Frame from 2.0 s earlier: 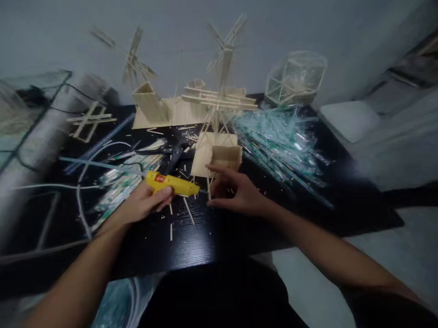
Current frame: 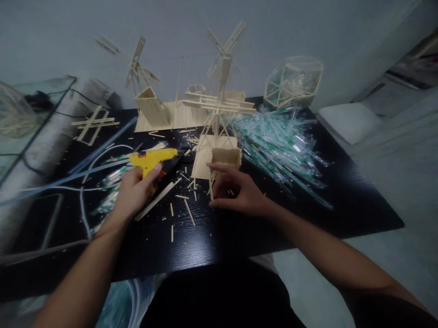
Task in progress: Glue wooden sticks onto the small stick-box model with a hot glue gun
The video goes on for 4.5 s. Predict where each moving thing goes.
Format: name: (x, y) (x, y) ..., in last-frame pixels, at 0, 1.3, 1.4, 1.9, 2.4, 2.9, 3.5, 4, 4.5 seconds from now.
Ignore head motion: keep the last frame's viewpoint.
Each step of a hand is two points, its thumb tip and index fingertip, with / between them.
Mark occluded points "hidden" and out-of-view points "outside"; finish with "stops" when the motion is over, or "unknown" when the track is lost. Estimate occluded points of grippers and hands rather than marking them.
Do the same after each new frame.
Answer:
short wooden stick: (211, 186) (208, 188) (208, 189) (207, 190) (205, 192) (203, 195) (202, 196) (202, 196) (206, 200)
short wooden stick: (190, 212) (190, 212) (190, 212) (190, 212) (202, 196) (199, 195) (200, 196) (200, 196) (204, 201)
left hand: (163, 166)/(157, 182) (190, 218)/(178, 202) (195, 225)/(185, 202) (196, 229)/(188, 201) (202, 215)/(198, 181) (202, 211)/(197, 180) (204, 213)/(199, 182) (203, 213)/(198, 181) (205, 219)/(202, 184)
right hand: (211, 208)/(206, 165) (208, 209)/(204, 169) (208, 209)/(203, 170) (208, 211)/(202, 171) (208, 213)/(201, 175) (206, 217)/(197, 179) (205, 218)/(197, 180) (209, 205)/(198, 184) (206, 199)/(203, 198)

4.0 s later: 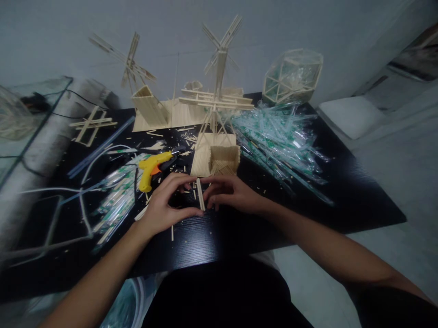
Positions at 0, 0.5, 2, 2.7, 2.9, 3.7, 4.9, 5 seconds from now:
right hand: (208, 203)/(197, 183) (204, 198)/(202, 197) (203, 198)/(203, 197) (206, 188)/(202, 188) (204, 192)/(205, 189) (205, 195)/(205, 197) (210, 196)/(209, 199) (210, 197)/(208, 201)

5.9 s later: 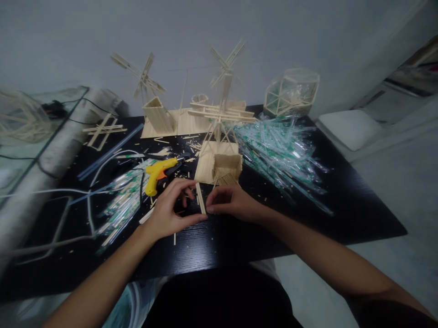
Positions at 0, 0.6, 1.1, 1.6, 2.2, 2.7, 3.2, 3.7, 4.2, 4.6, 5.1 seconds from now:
short wooden stick: (202, 199) (202, 199) (202, 199) (202, 199) (201, 198) (201, 194) (199, 203) (187, 191) (186, 186) (186, 185) (196, 192)
short wooden stick: (200, 200) (200, 200) (200, 200) (200, 200) (199, 199) (200, 195) (198, 205) (186, 193) (186, 188) (186, 187) (196, 194)
left hand: (204, 215)/(199, 183) (203, 216)/(199, 184) (203, 216)/(199, 184) (203, 216)/(198, 184) (205, 215)/(195, 183) (201, 207)/(191, 180) (192, 191)/(190, 200) (177, 179)/(177, 189) (175, 176)/(175, 185) (174, 177)/(175, 186) (185, 185)/(185, 194)
right hand: (206, 213)/(208, 208) (207, 214)/(208, 208) (208, 214)/(209, 205) (208, 197)/(205, 198) (205, 211)/(204, 214) (204, 206)/(205, 210) (204, 212)/(206, 214) (210, 193)/(219, 201) (210, 200)/(212, 202) (206, 205)/(215, 207) (201, 203)/(207, 210)

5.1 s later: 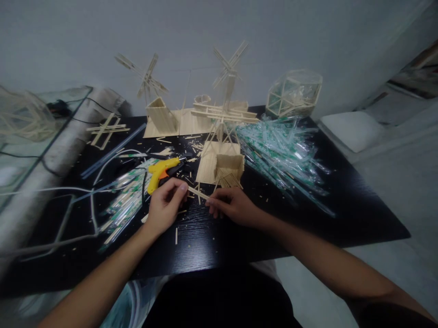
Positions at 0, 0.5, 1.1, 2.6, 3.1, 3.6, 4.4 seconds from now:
short wooden stick: (198, 192) (198, 191) (196, 199) (187, 198) (194, 197) (194, 196) (196, 192)
short wooden stick: (198, 194) (197, 193) (195, 201) (187, 201) (193, 198) (193, 198) (195, 193)
left hand: (187, 185)/(187, 193) (186, 186)/(190, 178) (196, 199)/(193, 197) (201, 205)/(199, 200) (199, 201)/(197, 195) (193, 198)/(191, 195) (190, 190)/(190, 186)

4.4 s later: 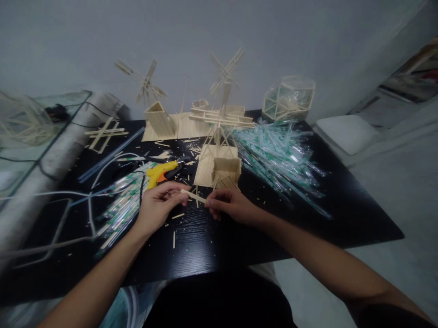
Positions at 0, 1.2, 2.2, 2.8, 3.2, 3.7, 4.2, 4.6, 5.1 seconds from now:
short wooden stick: (194, 195) (198, 192) (198, 192) (198, 193) (198, 195) (203, 195) (198, 190) stops
short wooden stick: (193, 197) (197, 193) (198, 193) (197, 195) (197, 197) (202, 196) (197, 192) stops
left hand: (188, 193)/(188, 189) (183, 188)/(184, 189) (186, 189)/(187, 189) (186, 190)/(186, 192) (188, 192)/(186, 194) (188, 194)/(187, 197) (181, 185)/(182, 192) (186, 186)/(187, 188) (184, 182)/(184, 190)
right hand: (205, 203)/(207, 210) (207, 199)/(210, 205) (208, 201)/(211, 206) (208, 203)/(211, 208) (208, 205)/(212, 211) (210, 204)/(215, 210) (209, 199)/(210, 204) (209, 199)/(212, 205) (211, 188)/(212, 198)

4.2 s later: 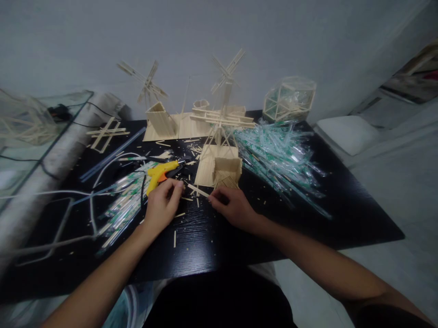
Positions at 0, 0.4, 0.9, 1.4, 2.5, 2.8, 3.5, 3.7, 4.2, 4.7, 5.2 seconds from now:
short wooden stick: (198, 190) (199, 190) (198, 187) (199, 192) (205, 192) (203, 190) (201, 187) (201, 188) (207, 196) (202, 196) (203, 196)
short wooden stick: (198, 191) (198, 191) (198, 189) (198, 194) (205, 194) (203, 192) (201, 189) (201, 190) (207, 198) (202, 198) (203, 199)
left hand: (182, 184)/(183, 192) (187, 186)/(188, 187) (185, 182)/(185, 190) (189, 190)/(189, 195) (194, 192)/(194, 186) (194, 194)/(196, 192) (190, 190)/(192, 187) (191, 192)/(192, 187) (201, 200)/(202, 196) (198, 199)/(199, 197) (197, 199)/(196, 196)
right hand: (209, 198)/(211, 203) (210, 199)/(212, 204) (212, 188)/(213, 197) (205, 196)/(207, 204) (209, 197)/(207, 193) (207, 194)/(206, 193) (210, 195)/(208, 188) (209, 196)/(209, 189) (204, 202)/(205, 197) (206, 198)/(210, 202) (208, 192)/(211, 204)

